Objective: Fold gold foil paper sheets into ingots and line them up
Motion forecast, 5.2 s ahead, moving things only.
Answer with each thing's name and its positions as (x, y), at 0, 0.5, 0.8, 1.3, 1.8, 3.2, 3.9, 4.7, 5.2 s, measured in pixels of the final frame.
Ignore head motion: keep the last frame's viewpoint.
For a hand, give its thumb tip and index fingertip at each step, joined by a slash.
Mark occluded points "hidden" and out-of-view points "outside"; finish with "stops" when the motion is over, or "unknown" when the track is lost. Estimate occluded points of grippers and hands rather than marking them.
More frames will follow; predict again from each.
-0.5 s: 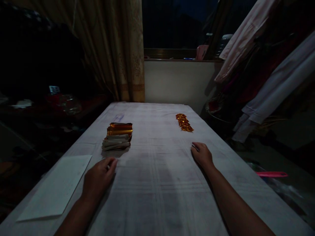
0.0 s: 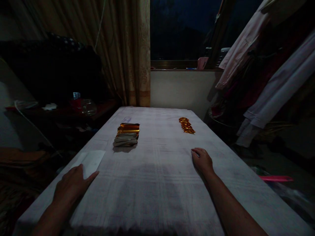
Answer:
white paper sheet: (89, 167) (102, 162) (85, 160) (76, 161) (70, 162) (77, 160) (77, 160) (80, 158) (77, 160)
black smartphone: hidden (82, 170) (86, 168) (93, 164) (90, 165) (112, 168) (90, 172) (68, 200) (68, 200)

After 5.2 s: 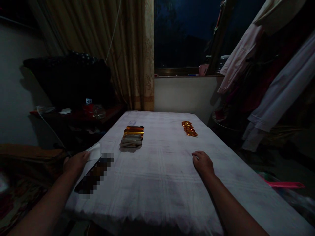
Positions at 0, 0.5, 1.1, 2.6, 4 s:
white paper sheet: (90, 157) (92, 163) (95, 170) (92, 165) (92, 165)
right hand: (195, 157)/(191, 155) (195, 157)/(191, 156) (196, 157)/(191, 155) (167, 144)/(165, 145) (143, 136)/(144, 137)

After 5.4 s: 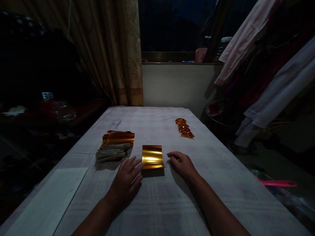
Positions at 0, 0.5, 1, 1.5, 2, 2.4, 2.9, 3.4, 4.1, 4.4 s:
gold foil sheet with grey back: (153, 157) (153, 157) (159, 159) (157, 173) (161, 177) (155, 173) (153, 172) (153, 170) (151, 167) (155, 178)
left hand: (138, 175)/(144, 165) (144, 172)/(147, 167) (142, 172)/(143, 162) (145, 175)/(146, 164) (154, 188)/(159, 174) (153, 189)/(154, 171) (151, 193)/(151, 170) (149, 184)/(151, 176) (148, 181)/(148, 172) (145, 177)/(146, 163)
right hand: (170, 158)/(166, 156) (164, 168)/(161, 167) (171, 154)/(170, 158) (170, 158)/(169, 160) (167, 158)/(165, 158) (162, 167)/(161, 164) (157, 192)/(154, 174) (156, 188)/(154, 174) unknown

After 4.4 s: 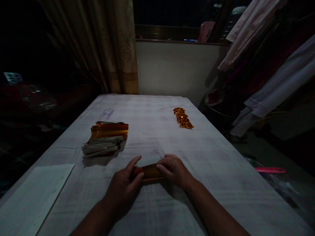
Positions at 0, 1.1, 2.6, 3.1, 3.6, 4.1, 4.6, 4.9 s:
left hand: (140, 173)/(141, 157) (143, 172)/(141, 156) (139, 166)/(139, 161) (138, 165)/(137, 168) stops
right hand: (156, 166)/(160, 174) (157, 165)/(157, 159) (159, 164)/(156, 158) (158, 163)/(157, 162) stops

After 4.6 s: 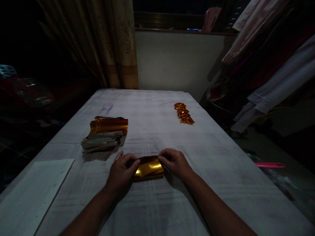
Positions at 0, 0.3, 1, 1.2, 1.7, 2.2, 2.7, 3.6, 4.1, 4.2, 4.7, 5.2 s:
gold foil sheet with grey back: (149, 168) (148, 167) (149, 166) (147, 166) (144, 163) (144, 162) (144, 164) (149, 164) (146, 165) stops
left hand: (139, 160)/(137, 165) (138, 160)/(136, 164) (136, 160)/(137, 157) (137, 160)/(139, 161) (138, 162)/(138, 160) (138, 162)/(138, 159) (140, 169)/(138, 160) (141, 172)/(139, 160) (141, 173)/(139, 161) (141, 172)/(139, 161) (147, 172)/(141, 161) (134, 175)/(136, 160)
right hand: (160, 157)/(159, 159) (160, 158)/(158, 159) (159, 157)/(157, 156) (157, 158)/(154, 158) (150, 159)/(150, 158) (148, 165)/(150, 159) (144, 172)/(150, 163) (166, 172)/(160, 162) (147, 187)/(148, 163) (150, 190)/(149, 166) unknown

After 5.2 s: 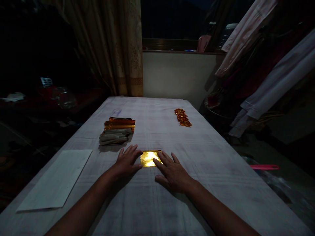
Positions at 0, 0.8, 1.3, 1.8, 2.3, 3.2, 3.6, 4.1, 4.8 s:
left hand: (139, 165)/(141, 154) (139, 166)/(142, 154) (148, 179)/(150, 163) (145, 178)/(148, 163) (151, 164)/(152, 156) (147, 164)/(147, 152) (147, 164)/(147, 152) (147, 164)/(147, 153) (152, 161)/(152, 149)
right hand: (154, 178)/(153, 160) (155, 172)/(155, 155) (155, 174)/(156, 155) (152, 187)/(153, 166) (162, 184)/(160, 166) (152, 161)/(153, 149) (160, 158)/(161, 147) (151, 162)/(152, 150) (155, 161)/(156, 149)

